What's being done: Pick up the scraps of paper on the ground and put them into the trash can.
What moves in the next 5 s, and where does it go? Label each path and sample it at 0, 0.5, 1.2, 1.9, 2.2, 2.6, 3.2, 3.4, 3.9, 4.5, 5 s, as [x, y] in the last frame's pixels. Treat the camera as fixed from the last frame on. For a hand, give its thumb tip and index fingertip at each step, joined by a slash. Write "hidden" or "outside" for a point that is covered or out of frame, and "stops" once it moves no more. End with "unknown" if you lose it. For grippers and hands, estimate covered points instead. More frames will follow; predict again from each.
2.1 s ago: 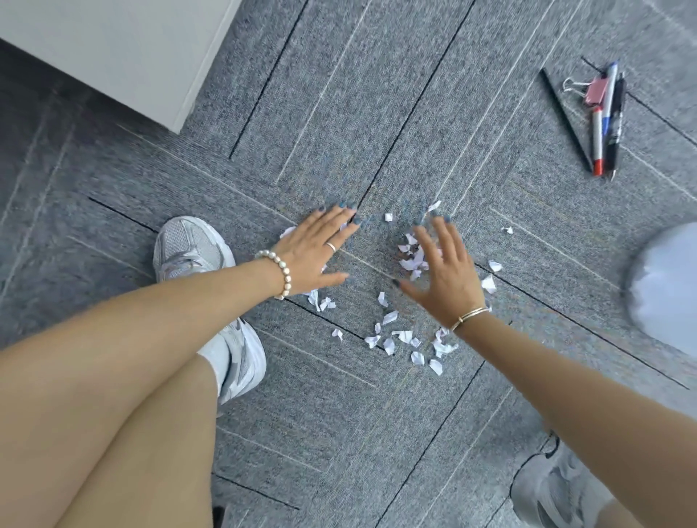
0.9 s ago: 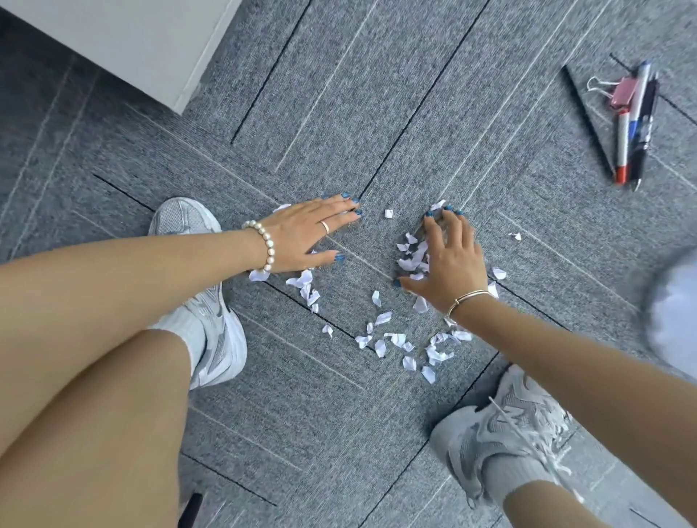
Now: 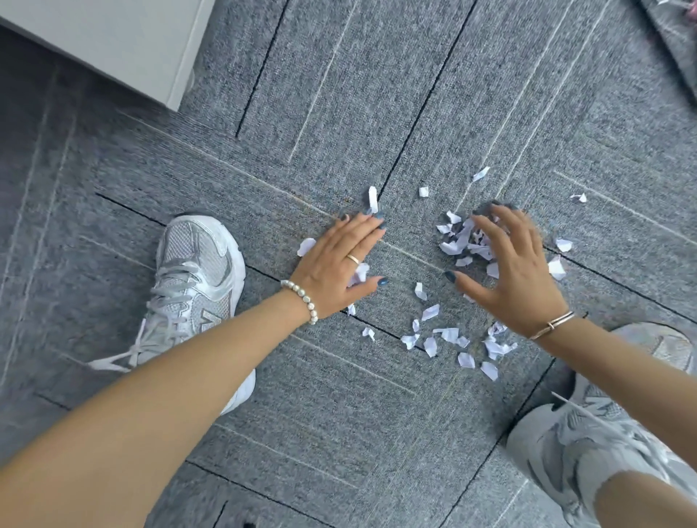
bunch of white paper scraps: [358, 274] [486, 250] [434, 267] [467, 289] [475, 293] [483, 285] [480, 255] [433, 249] [404, 247] [383, 246] [370, 243]
bunch of white paper scraps: [468, 242] [495, 257] [471, 288] [498, 298] [523, 308] [531, 301] [527, 301] [507, 312] [500, 316] [445, 282] [408, 273]
left hand: [383, 271]/[380, 224] [463, 262]/[488, 239] [434, 290]/[434, 226] [454, 339]/[474, 269] [464, 329]/[491, 260] [450, 276]/[493, 273] [476, 249]/[464, 250] [428, 242]/[418, 245] [399, 247]/[387, 249] [377, 245]/[366, 248] [367, 244]/[357, 246]
right hand: [451, 275]/[472, 215] [472, 269]/[485, 219] [447, 293]/[441, 253] [484, 303]/[486, 260] [521, 298]/[516, 245] [549, 284]/[552, 241] [510, 302]/[537, 263] [480, 332]/[511, 284] [494, 310]/[495, 293] [430, 284]/[435, 276] [397, 295]/[404, 253]

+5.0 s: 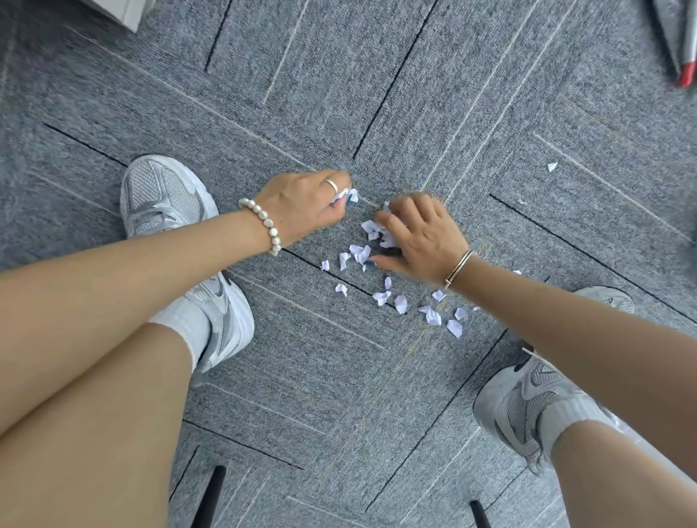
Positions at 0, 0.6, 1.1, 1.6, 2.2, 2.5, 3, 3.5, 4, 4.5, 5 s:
bunch of white paper scraps: [346, 196] [361, 185] [482, 136] outside hidden hidden hidden hidden hidden hidden hidden
bunch of white paper scraps: [383, 231] [391, 206] [571, 194] outside hidden hidden hidden hidden hidden hidden hidden
left hand: [343, 196]/[333, 199] [359, 181]/[348, 180] [494, 130]/[481, 143] outside unknown
right hand: [371, 252]/[381, 211] [387, 193]/[397, 204] [552, 164]/[545, 189] outside unknown

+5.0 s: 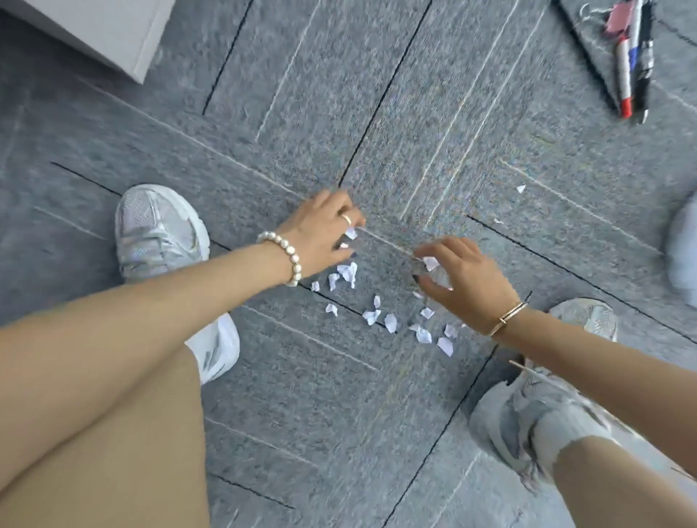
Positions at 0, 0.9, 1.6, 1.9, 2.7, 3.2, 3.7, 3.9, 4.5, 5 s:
small bunch of white paper scraps: [345, 272] [345, 272] [342, 272] [344, 272] [357, 263] [348, 267] [319, 282] [320, 288] [335, 286] [339, 310]
small bunch of white paper scraps: [430, 263] [430, 260] [469, 271] [446, 297] [452, 268] [451, 272] [424, 276] [418, 279] [387, 299] [368, 313]
left hand: [356, 246]/[360, 217] [347, 240]/[347, 234] [335, 259]/[344, 255] [343, 277]/[347, 260] [350, 261]/[350, 255] [338, 268]/[342, 263] [317, 283]/[322, 274] [315, 302]/[325, 275] [327, 287]/[326, 281] [334, 307]/[342, 298]
right hand: [418, 277]/[418, 258] [430, 263]/[432, 251] [456, 263]/[455, 260] [446, 303]/[443, 288] [450, 270]/[451, 258] [450, 272]/[452, 263] [428, 276]/[426, 270] [422, 279]/[419, 273] [387, 300]/[386, 292] [366, 319]/[361, 287]

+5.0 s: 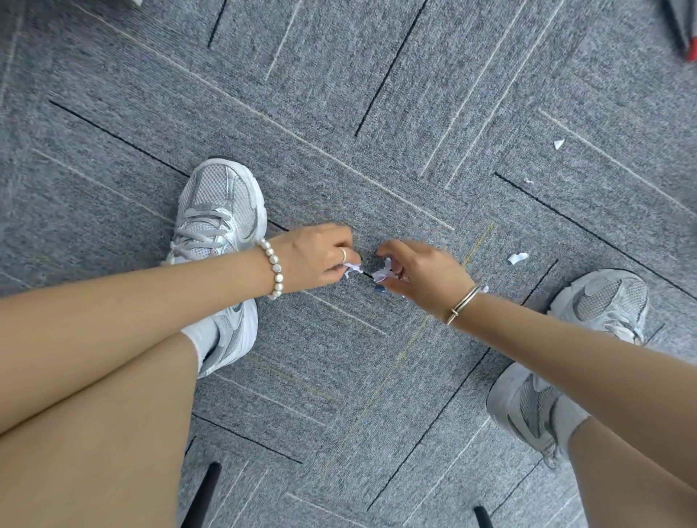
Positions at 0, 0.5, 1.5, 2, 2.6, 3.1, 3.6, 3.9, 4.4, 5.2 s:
small bunch of white paper scraps: [352, 269] [360, 269] [369, 245] [366, 241] [372, 244] [382, 246] [409, 290] [411, 291] [410, 248] outside
small bunch of white paper scraps: [382, 272] [385, 272] [395, 276] [443, 260] [437, 267] [452, 267] [437, 295] [430, 295] [494, 260] outside
left hand: [346, 264]/[356, 256] [331, 268]/[340, 265] [374, 247]/[387, 231] [374, 243]/[375, 237] [383, 248]/[387, 245] [393, 250]/[396, 246] [417, 297]/[426, 284] [415, 292]/[422, 285] [421, 256]/[426, 247] outside
right hand: [379, 278]/[376, 246] [384, 271]/[384, 265] [396, 284]/[392, 271] [442, 261]/[442, 254] [435, 271]/[428, 246] [451, 267]/[450, 263] [436, 310]/[433, 291] [436, 305]/[434, 293] [489, 263]/[492, 261] outside

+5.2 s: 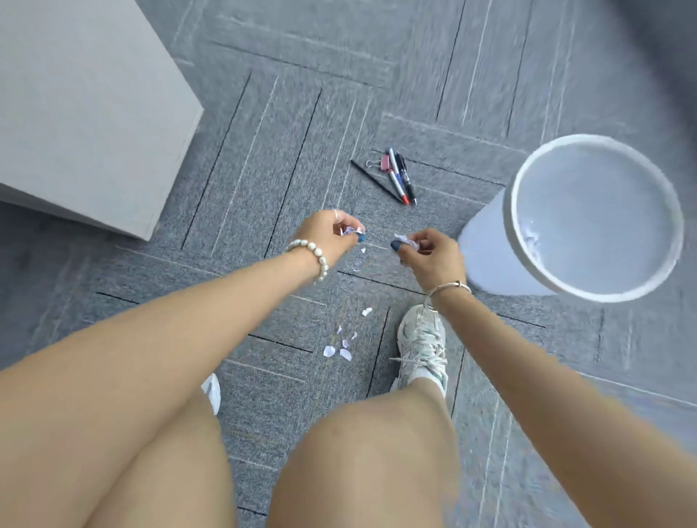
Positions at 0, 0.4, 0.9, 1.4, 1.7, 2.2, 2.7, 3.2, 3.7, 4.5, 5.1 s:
small bunch of white paper scraps: [351, 231] [549, 188] [587, 222] hidden hidden hidden hidden hidden hidden hidden hidden
small bunch of white paper scraps: [405, 241] [611, 218] hidden hidden hidden hidden hidden hidden hidden hidden hidden
few white paper scraps: hidden hidden hidden hidden hidden [365, 249] [365, 249] [365, 249] [365, 250] [366, 309] [368, 310]
left hand: [360, 237]/[365, 231] [557, 196]/[559, 188] [597, 228]/[590, 212] [601, 208]/[589, 208] [618, 190]/[605, 184] [367, 215]/[362, 218] [338, 260]/[341, 255] [350, 267]/[350, 256] [357, 265]/[353, 264] [335, 301]/[336, 300] [324, 323]/[326, 321]
right hand: [392, 242]/[404, 246] [590, 218]/[608, 219] [597, 239]/[604, 229] [613, 230]/[604, 222] [628, 200]/[617, 201] [379, 224]/[383, 222] [357, 264]/[358, 258] [365, 263]/[358, 258] [366, 253]/[367, 247] [372, 305]/[371, 303] [373, 316]/[369, 315]

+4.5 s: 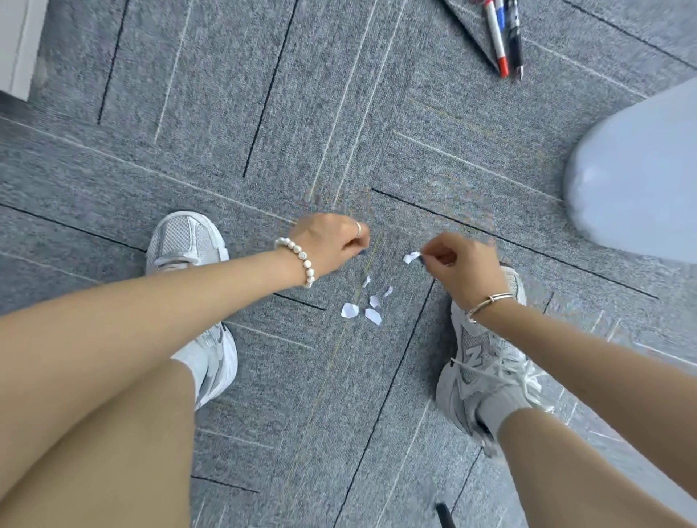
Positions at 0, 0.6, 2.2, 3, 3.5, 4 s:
few white paper scraps: [350, 310] [350, 310] [362, 272] [358, 308] [354, 307] [341, 284]
few white paper scraps: [413, 257] [411, 257] [389, 296] [392, 299] [371, 307] [388, 291]
left hand: [365, 241]/[366, 239] [344, 274]/[346, 269] [355, 272]/[352, 267] [356, 304]/[352, 299] [365, 310]/[356, 301] [342, 275]/[341, 274]
right hand: [424, 254]/[423, 249] [420, 268]/[413, 265] [397, 297]/[396, 294] [394, 297]/[395, 292] [373, 305]/[376, 303] [387, 293]/[388, 281]

